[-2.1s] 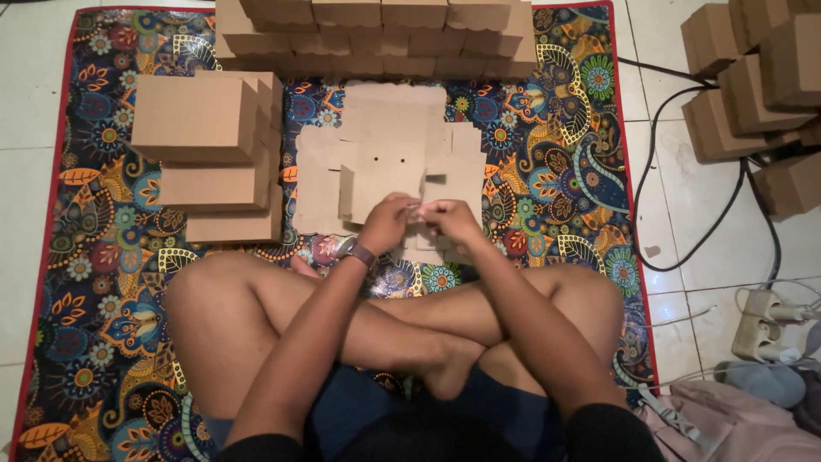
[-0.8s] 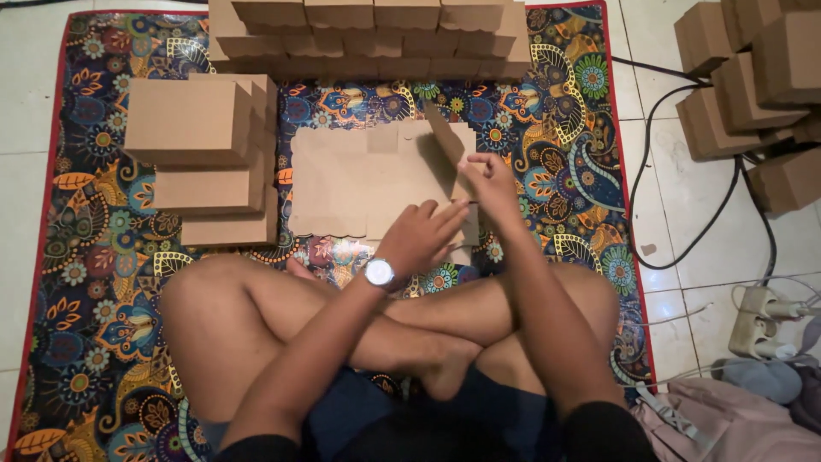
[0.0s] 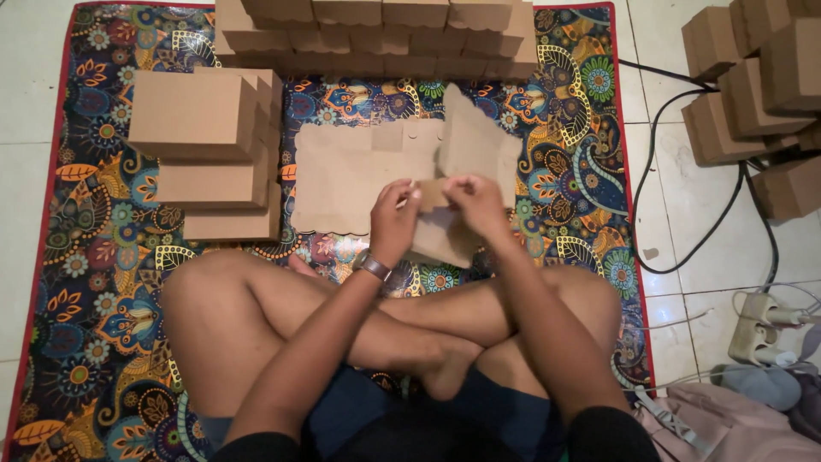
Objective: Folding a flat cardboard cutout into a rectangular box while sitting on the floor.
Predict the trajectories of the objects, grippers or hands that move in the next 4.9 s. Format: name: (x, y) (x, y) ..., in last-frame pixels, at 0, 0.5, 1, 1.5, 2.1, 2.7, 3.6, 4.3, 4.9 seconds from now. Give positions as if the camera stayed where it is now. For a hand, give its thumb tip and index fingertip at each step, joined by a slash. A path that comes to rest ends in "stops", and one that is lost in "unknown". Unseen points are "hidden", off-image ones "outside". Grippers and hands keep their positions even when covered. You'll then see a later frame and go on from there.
brown cardboard box folded from a cutout: (459, 186) (441, 196) (438, 193) (438, 195) (450, 193) (423, 189) (375, 181) (387, 188) (381, 194)
left hand: (419, 193)/(415, 193) (409, 201)/(409, 202) (410, 198)/(411, 201) (431, 203)/(418, 201) (427, 211)/(437, 188) (388, 176)/(385, 166) (415, 194)/(402, 184) (414, 203)/(424, 190) (414, 208)/(415, 193)
right hand: (445, 191)/(447, 188) (427, 200)/(426, 198) (427, 195)/(426, 195) (425, 203)/(422, 198) (426, 210)/(419, 193) (462, 180)/(484, 157) (406, 214)/(417, 194) (428, 199)/(434, 216) (428, 206)/(427, 202)

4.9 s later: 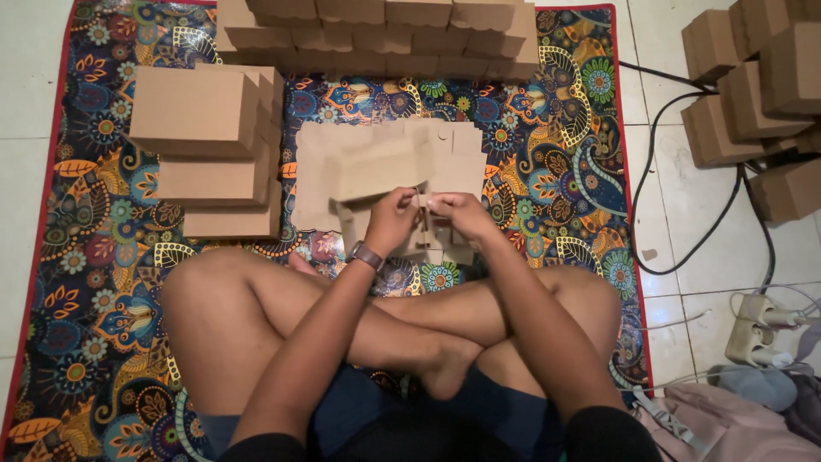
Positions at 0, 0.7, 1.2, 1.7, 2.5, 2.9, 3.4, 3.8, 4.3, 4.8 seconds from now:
brown cardboard box folded from a cutout: (382, 193) (408, 196) (438, 198) (437, 196) (439, 191) (448, 194) (443, 197) (410, 190) stops
left hand: (415, 207)/(417, 192) (359, 173)/(326, 151) (416, 188)/(424, 173) (413, 179)/(417, 173) (427, 187)/(429, 180) (438, 197)/(414, 162) (413, 184)/(413, 158) (367, 155)/(345, 128) (425, 192)/(419, 181) (425, 195)/(425, 182)
right hand: (430, 205)/(428, 202) (442, 211)/(468, 181) (469, 166)/(447, 188) (442, 184)/(439, 188) (441, 190)/(434, 185) (434, 197)/(437, 193) (437, 189)/(444, 183) (465, 178)/(464, 179) (443, 184)/(444, 182) (432, 191)/(440, 188)

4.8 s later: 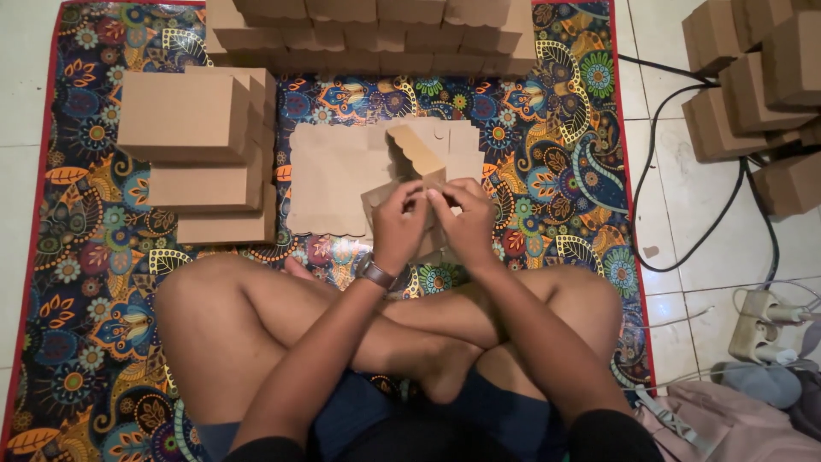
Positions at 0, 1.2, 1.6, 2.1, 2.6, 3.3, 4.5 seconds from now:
brown cardboard box folded from a cutout: (410, 190) (411, 187) (417, 191) (407, 170) (403, 172) (406, 173) (411, 190)
left hand: (422, 197)/(422, 184) (429, 196)/(436, 192) (385, 176)/(364, 155) (360, 163)/(360, 147) (358, 163)/(357, 147) (366, 163)/(361, 144) (368, 200)/(377, 192)
right hand: (429, 193)/(437, 190) (431, 193)/(448, 191) (460, 188)/(481, 161) (440, 223)/(457, 207) (442, 210)/(448, 214) (439, 187)/(463, 194) (441, 202)/(439, 193)

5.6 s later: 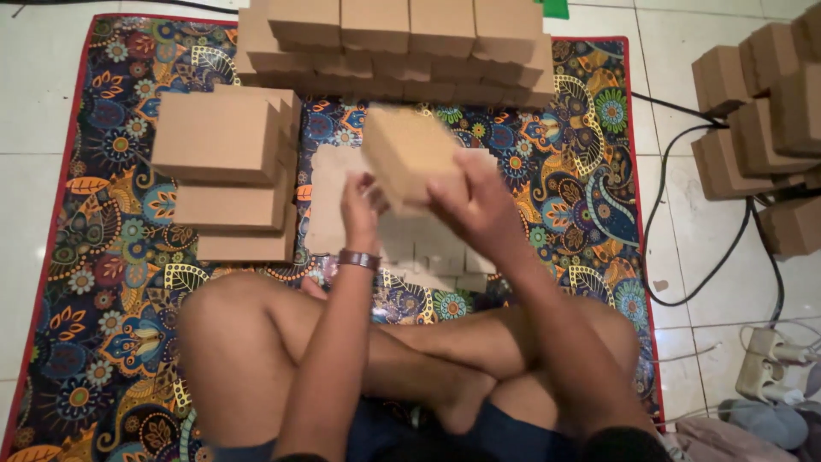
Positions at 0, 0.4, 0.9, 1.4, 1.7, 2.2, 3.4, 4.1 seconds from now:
brown cardboard box folded from a cutout: (410, 154) outside outside outside (347, 10) stops
left hand: (352, 171)/(368, 171) (392, 175)/(395, 175) (407, 177)/(405, 172) (407, 175)/(405, 173) (400, 175)/(392, 170) (383, 188)/(373, 183) (431, 250)/(416, 246) (426, 267)/(416, 268)
right hand: (434, 197)/(458, 156) (370, 8)/outside (352, 5)/outside (351, 6)/outside (398, 99)/(396, 78) (431, 271)/(428, 253) (436, 251)/(447, 249) (447, 256)/(447, 252)

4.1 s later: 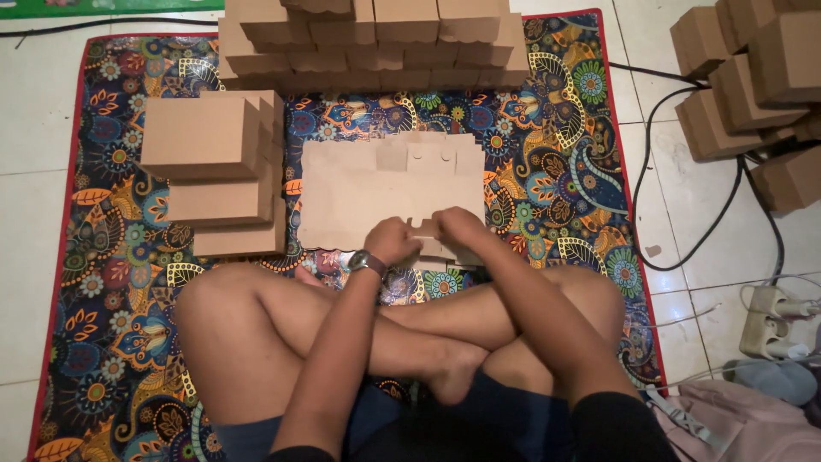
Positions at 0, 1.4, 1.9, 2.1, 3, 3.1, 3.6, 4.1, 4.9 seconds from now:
flat brown cardboard cutout: (391, 195) (406, 176) stops
left hand: (417, 247)/(407, 250) (367, 217)/(365, 202) (387, 196)/(384, 197) (408, 215)/(402, 206) (416, 226)/(410, 207) (417, 226)/(411, 205) (423, 234)/(410, 206) (423, 235)/(409, 207) (369, 206)/(381, 184)
right hand: (438, 237)/(438, 233) (457, 210)/(470, 191) (438, 210)/(438, 196) (430, 237)/(425, 217) (451, 241)/(448, 237) (457, 240)/(452, 230) (438, 230)/(434, 228) (440, 270)/(443, 264) (394, 241)/(413, 219)

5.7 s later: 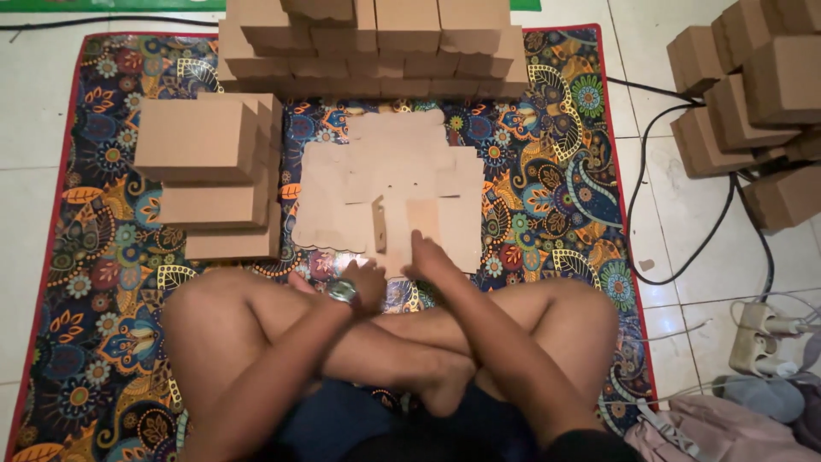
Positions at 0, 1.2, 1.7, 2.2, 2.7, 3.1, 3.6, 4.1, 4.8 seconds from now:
flat brown cardboard cutout: (402, 195) (401, 182) (401, 210) (409, 222) stops
left hand: (381, 294)/(377, 290) (400, 220)/(387, 195) (371, 213)/(384, 218) (371, 200)/(348, 187) (387, 204)/(390, 203) (370, 187)/(356, 173) (384, 186)/(382, 166) (396, 184)/(380, 157) (386, 191)/(367, 177)
right hand: (402, 272)/(414, 244) (427, 205)/(428, 194) (437, 215)/(437, 219) (453, 201)/(462, 184) (427, 188)/(427, 191) (422, 193)/(440, 166) (421, 198)/(430, 170) (480, 203)/(475, 173) (559, 260)/(551, 258)

